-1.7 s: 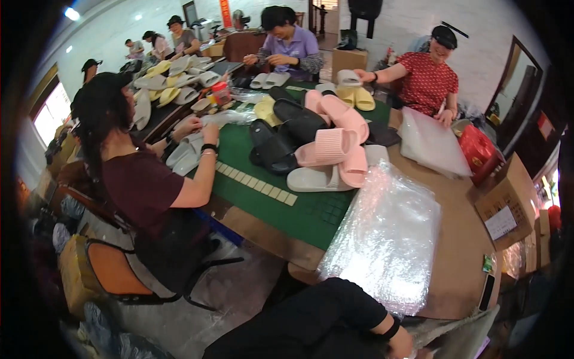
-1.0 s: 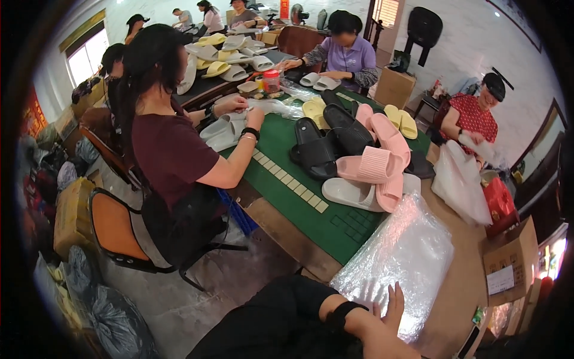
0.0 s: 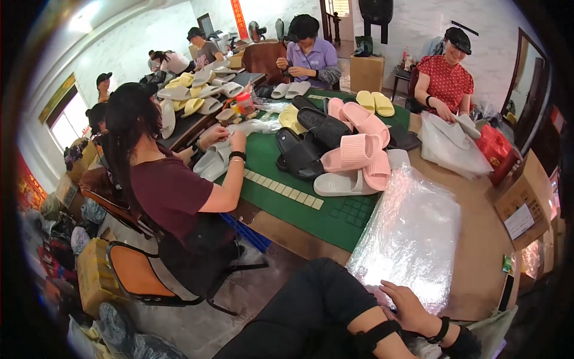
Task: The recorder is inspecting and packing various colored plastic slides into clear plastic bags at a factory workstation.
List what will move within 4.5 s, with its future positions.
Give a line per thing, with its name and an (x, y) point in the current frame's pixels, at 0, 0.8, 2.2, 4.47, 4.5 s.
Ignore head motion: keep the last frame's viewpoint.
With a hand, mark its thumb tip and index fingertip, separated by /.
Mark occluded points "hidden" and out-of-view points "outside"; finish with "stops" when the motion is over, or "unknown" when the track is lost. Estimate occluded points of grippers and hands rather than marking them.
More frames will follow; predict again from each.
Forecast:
left hand: outside (380, 357)/(390, 355) (310, 289)/(313, 290) (314, 147)/(306, 125) (313, 148)/(308, 128)
right hand: (382, 310)/(383, 287) (361, 344)/(349, 335) (359, 321)/(344, 305) (390, 282)/(395, 264) (389, 281)/(394, 263)

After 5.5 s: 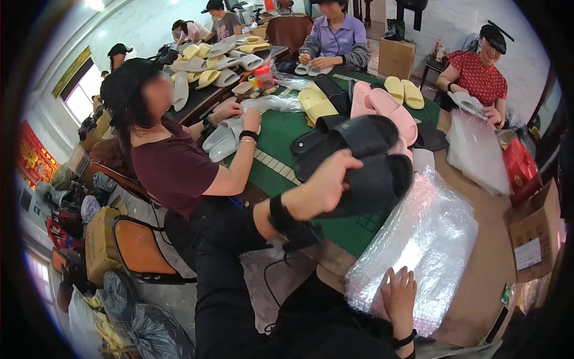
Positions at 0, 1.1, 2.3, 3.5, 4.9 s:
pair of black slides: (356, 166) (418, 251) (435, 304) (415, 314) (435, 263)
clear plastic bag: hidden hidden (424, 246) (418, 238) (443, 230)
left hand: (358, 163)/(361, 154) (359, 301)/(377, 294) (386, 292)/(400, 277) (401, 271)/(418, 262) (403, 324)/(429, 314)
right hand: (385, 288)/(393, 271) (379, 311)/(380, 296) (439, 334)/(440, 309) (422, 347)/(419, 331) (420, 279)/(426, 278)

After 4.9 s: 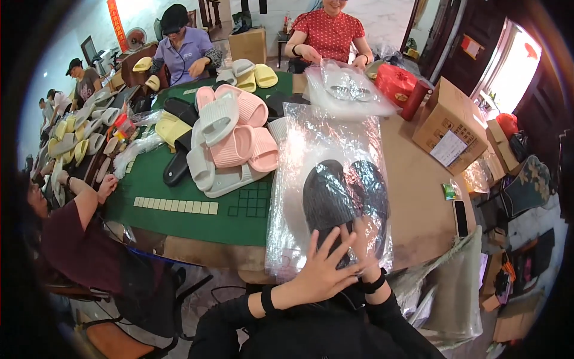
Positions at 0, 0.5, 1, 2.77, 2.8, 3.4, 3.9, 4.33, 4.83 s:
pair of black slides: (345, 211) (335, 217) (329, 203) (338, 214) (339, 214) (391, 193) (408, 183) stops
clear plastic bag: (330, 180) (329, 206) (328, 203) (330, 204) (331, 204) (394, 200) (408, 190) stops
stack of clear plastic bags: (300, 220) (300, 220) (300, 220) (300, 220) (300, 220) (300, 220) (300, 220) (324, 207) (326, 209)
left hand: (350, 279)/(366, 259) (317, 237)/(320, 231) (318, 245)/(324, 244) (355, 271)/(363, 256) (353, 273)/(361, 258) (299, 253)/(298, 233) (297, 245)/(291, 224) (296, 234)/(277, 208) (303, 234)/(290, 216)
right hand: (340, 232)/(346, 228) (332, 227)/(336, 224) (321, 224)/(328, 204) (368, 242)/(352, 241) (364, 241)/(349, 238) (395, 225)/(396, 220) (404, 239)/(406, 231) (361, 240)/(375, 220) (366, 237)/(381, 218)

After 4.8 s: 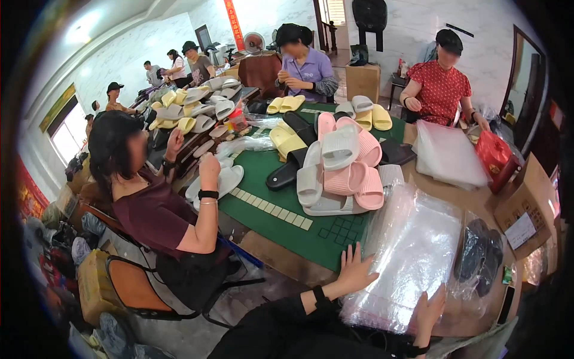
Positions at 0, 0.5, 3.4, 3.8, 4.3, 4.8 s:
left hand: (375, 274)/(370, 254) (376, 270)/(372, 249) outside (310, 193)/(308, 173) (317, 185)/(315, 165) (330, 171)/(327, 135)
right hand: (425, 296)/(445, 283) (426, 295)/(447, 284) outside (399, 308)/(405, 285) (378, 306)/(384, 287) (378, 302)/(384, 283)

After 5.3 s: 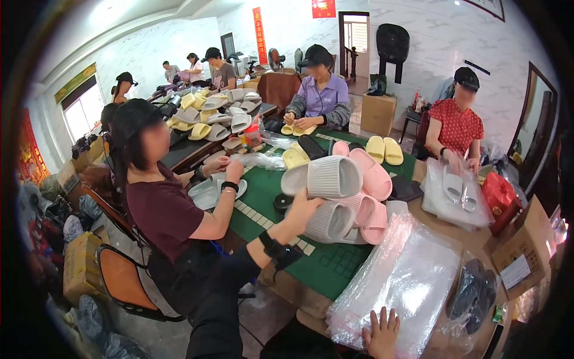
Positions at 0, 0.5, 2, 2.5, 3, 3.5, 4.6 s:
pair of light gray slides: (323, 196) (388, 266) (387, 272) (387, 272) (394, 273) (388, 327) (372, 353)
clear plastic bag: hidden hidden hidden hidden (399, 288) (405, 272) (405, 275)
left hand: (323, 203)/(322, 190) (402, 255)/(406, 252) outside/(400, 349) (356, 349)/(372, 340) (354, 341)/(370, 329) (365, 337)/(380, 322) (374, 300)/(381, 291)
right hand: (367, 330)/(375, 313) (365, 328)/(375, 310) (401, 292)/(399, 286) (379, 292)/(388, 274) (387, 269)/(401, 266) (401, 343)/(403, 323) outside/(379, 354)

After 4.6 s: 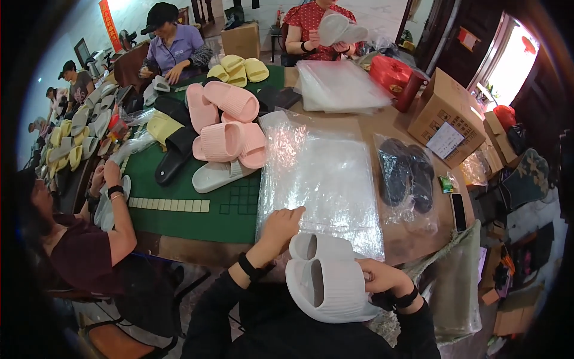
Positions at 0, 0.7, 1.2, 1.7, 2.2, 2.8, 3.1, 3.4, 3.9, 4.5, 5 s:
pair of light gray slides: (330, 278) (349, 248) (355, 240) (346, 208) (332, 203) (321, 196) (324, 198) (326, 199) (329, 199) (328, 193) (325, 194)
clear plastic bag: (318, 184) (319, 191) (320, 188) (343, 205) (335, 207) (319, 196) stops
left hand: (299, 223)/(302, 211) (303, 221)/(308, 205) (322, 238)/(333, 219) (342, 284)/(361, 272) (312, 236)/(311, 229) (304, 237)/(315, 238) (303, 240)/(313, 236) (309, 253)/(316, 249) (311, 244)/(317, 241) (329, 247)/(326, 253) (319, 248)/(323, 252)
right hand: (353, 290)/(338, 277) (352, 259)/(358, 255) (346, 256)/(349, 244) (336, 225)/(346, 218) (323, 210)/(334, 205) (322, 234)/(332, 209) (328, 218)/(339, 204) (345, 215)/(354, 204) (349, 234)/(354, 226) (337, 243)/(341, 236) (324, 261)/(323, 253)

